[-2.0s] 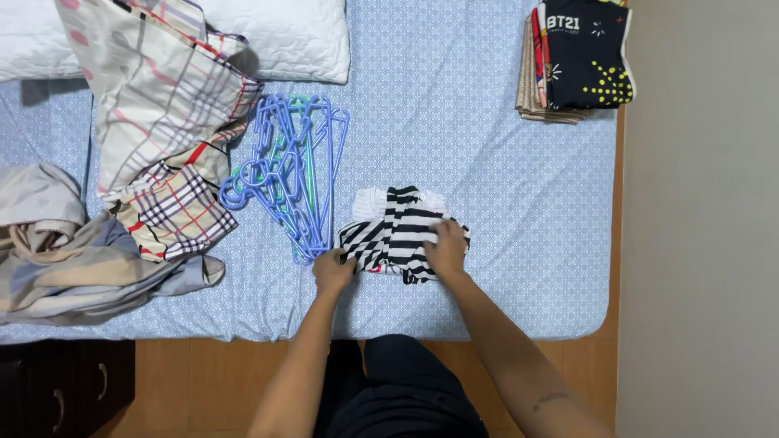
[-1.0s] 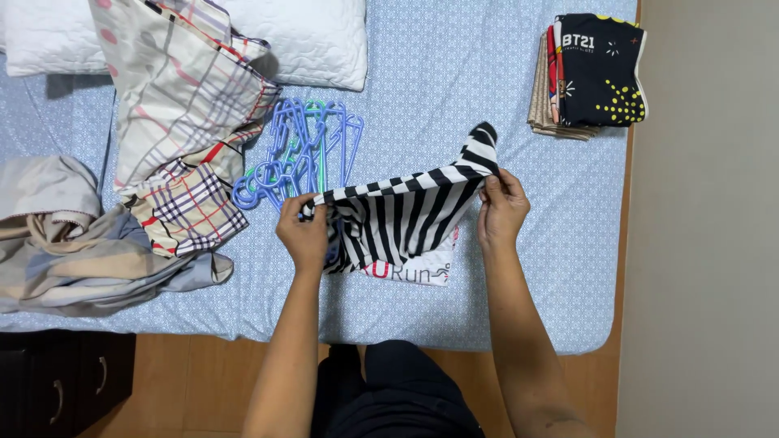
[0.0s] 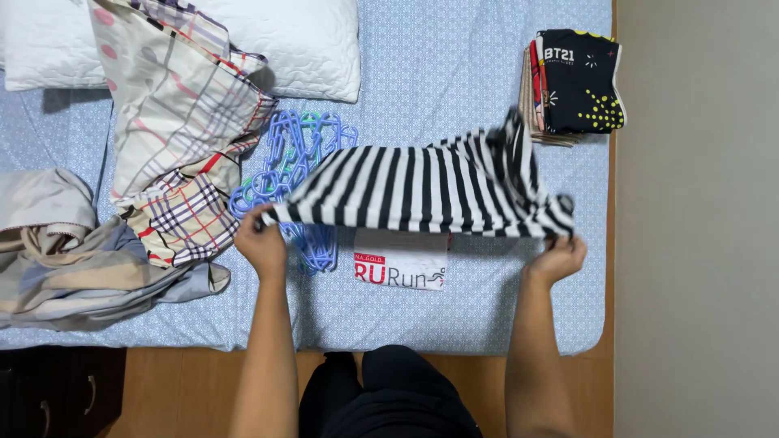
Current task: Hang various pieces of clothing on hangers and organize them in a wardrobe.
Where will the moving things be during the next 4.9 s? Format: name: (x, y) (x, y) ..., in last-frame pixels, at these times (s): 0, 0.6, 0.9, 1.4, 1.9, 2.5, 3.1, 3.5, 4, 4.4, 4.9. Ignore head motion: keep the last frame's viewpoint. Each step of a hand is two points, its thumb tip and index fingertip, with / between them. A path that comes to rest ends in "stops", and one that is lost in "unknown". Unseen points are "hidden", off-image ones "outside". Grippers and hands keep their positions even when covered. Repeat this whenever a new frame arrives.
black and white striped tank top: (414, 189) (401, 214) (411, 214) (433, 229) (433, 229) (421, 228) (415, 264) (345, 244) (335, 268) (322, 299) (320, 296)
blue plastic hanger: hidden hidden hidden (313, 201) (388, 200) (518, 237) (465, 183) (286, 216) (306, 245) (344, 225) (389, 219)
left hand: (270, 221)/(270, 205) (255, 276)/(252, 264) (309, 341)/(324, 332) (322, 260)/(305, 255) (388, 269)/(384, 259) (435, 262)/(420, 251) (411, 234)/(419, 228) (316, 208)/(321, 195) (313, 189)/(305, 180) (276, 214)/(173, 189) (208, 201)/(161, 148)
right hand: (576, 236)/(570, 229) (511, 264)/(502, 263) (465, 236)/(471, 240) (384, 266)/(382, 254) (371, 228)/(374, 219) (502, 256)/(495, 278) (443, 252)/(446, 229) (315, 323)/(303, 298) (353, 303)/(339, 318) (397, 290)/(377, 296) (401, 320)/(405, 298)

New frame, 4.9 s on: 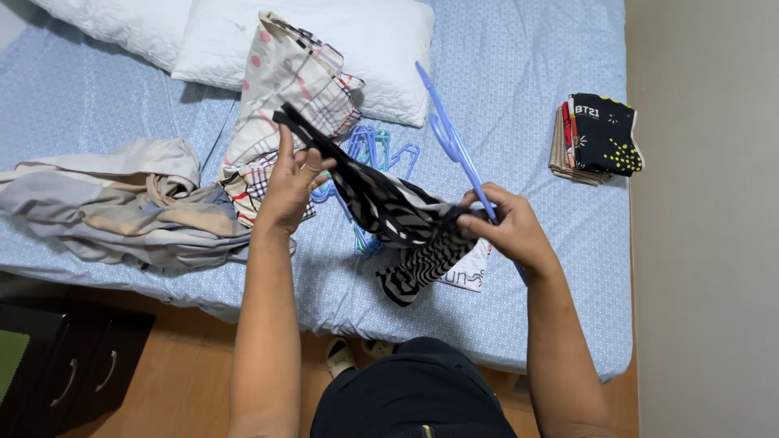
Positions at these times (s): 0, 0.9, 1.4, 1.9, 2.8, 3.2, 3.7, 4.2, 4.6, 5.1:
black and white striped tank top: (396, 219) (361, 198) (371, 202) (384, 183) (417, 204) (427, 216) (422, 217) (425, 214) (424, 219) (421, 218)
blue plastic hanger: (453, 146) (441, 178) (422, 154) (434, 141) (475, 134) (553, 141) (546, 153) (545, 158) (522, 165) (496, 152)
left hand: (319, 152)/(281, 126) (329, 86)/(327, 72) (379, 100)/(368, 97) (360, 173)/(356, 152) (443, 190)/(455, 175) (387, 180)/(393, 138) (384, 175)/(379, 121) (405, 164)/(381, 105) (414, 169)/(420, 149) (404, 164)/(400, 152)
right hand: (461, 221)/(462, 210) (494, 213)/(482, 230) (454, 189)/(446, 180) (466, 176)/(435, 195) (451, 188)/(438, 184) (504, 157)/(506, 147) (520, 143)/(521, 138) (493, 148)/(503, 142) (470, 153)/(472, 150) (448, 145)/(442, 149)

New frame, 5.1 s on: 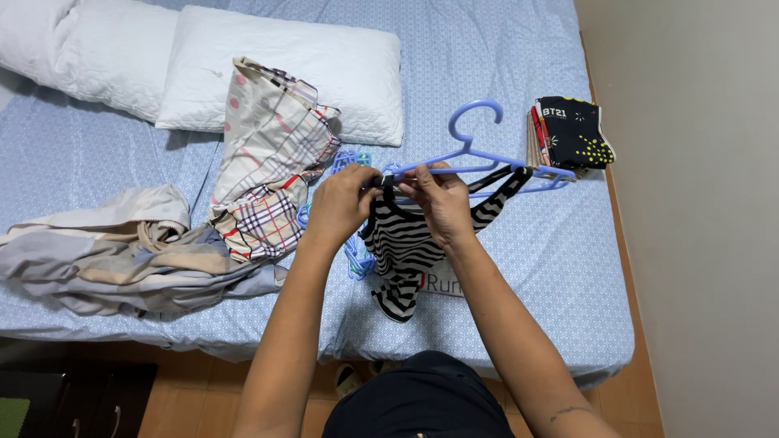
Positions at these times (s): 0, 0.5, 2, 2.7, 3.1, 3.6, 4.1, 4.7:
black and white striped tank top: (405, 240) (380, 235) (343, 224) (129, 307) outside outside outside outside
blue plastic hanger: (469, 168) (383, 158) (326, 66) outside outside outside outside outside
left hand: (381, 189)/(377, 179) (312, 194)/(303, 179) (278, 227)/(276, 227) outside outside outside outside outside
right hand: (423, 167)/(418, 171) (407, 200)/(408, 175) (384, 44)/(385, 43) outside outside outside outside unknown

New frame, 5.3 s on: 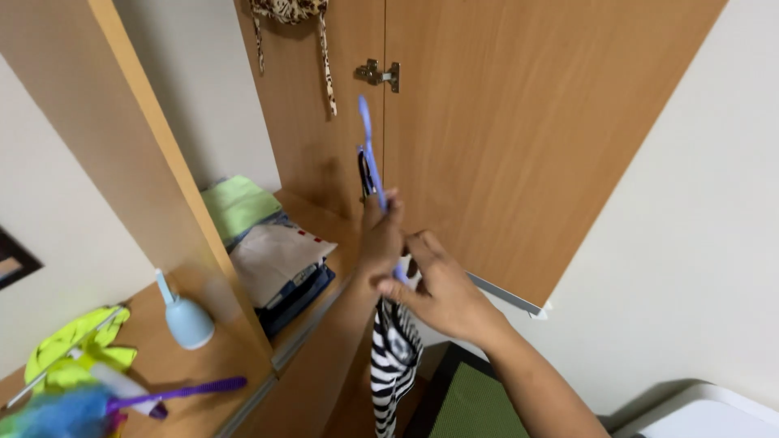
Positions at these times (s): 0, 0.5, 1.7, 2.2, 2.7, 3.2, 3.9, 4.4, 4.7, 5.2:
black and white striped tank top: (392, 347) (374, 232) (311, 96) (297, 83) (302, 91) (308, 100) (309, 114) (337, 134) stops
blue plastic hanger: (377, 183) (358, 98) outside outside outside outside hidden hidden hidden hidden
left hand: (394, 201)/(391, 192) (393, 116)/(392, 92) (343, 190)/(317, 182) (334, 191)/(319, 183) unknown
right hand: (385, 274)/(395, 238) (410, 125)/(409, 122) outside outside outside (340, 128)/(342, 125) (343, 215)/(350, 218) (360, 239)/(362, 241) (366, 255)/(361, 254) (276, 350)/(271, 361)

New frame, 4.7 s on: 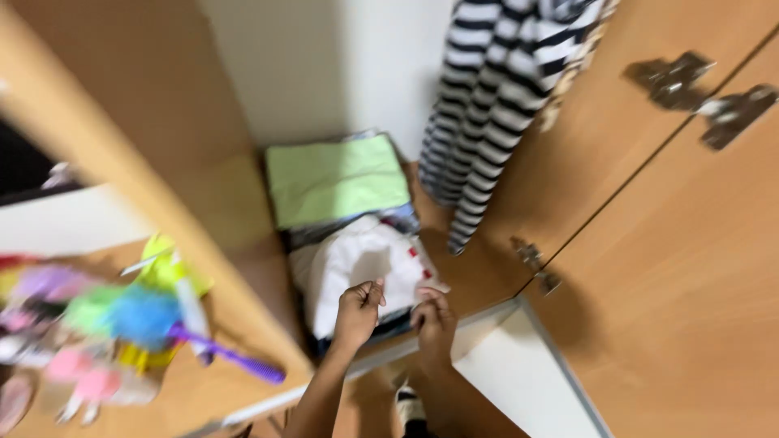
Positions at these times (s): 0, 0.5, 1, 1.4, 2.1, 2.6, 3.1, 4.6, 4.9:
left hand: (381, 282)/(381, 306) (209, 410)/(220, 413) outside outside unknown
right hand: (427, 300)/(423, 294) (244, 396)/(233, 404) outside outside unknown

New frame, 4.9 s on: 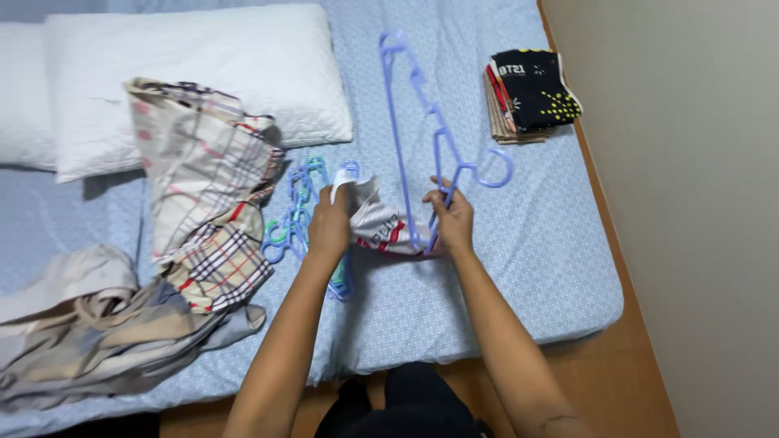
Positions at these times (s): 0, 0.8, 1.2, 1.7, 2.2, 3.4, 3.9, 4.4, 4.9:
blue plastic hanger: (426, 146) (516, 164) (446, 192) (388, 193) (392, 190) (311, 242) (304, 290) (295, 311) (307, 307)
white RURun T-shirt: (380, 221) (359, 188) (366, 231) (352, 228) (353, 223) (326, 226) (344, 249) (349, 247) (342, 241)
left hand: (339, 212)/(341, 188) (322, 210)/(343, 154) (345, 226)/(346, 185) (304, 220)/(312, 164) (317, 214)/(314, 156) (172, 203)/(167, 184) (222, 249)/(245, 219) (266, 230)/(268, 223) (264, 213)/(267, 204)
right hand: (430, 195)/(431, 180) (518, 165)/(501, 129) (431, 199)/(423, 189) (409, 206)/(400, 191) (396, 195)/(383, 183) (391, 215)/(373, 215) (372, 228)/(369, 222) (377, 234)/(372, 212) (396, 211)/(405, 187)

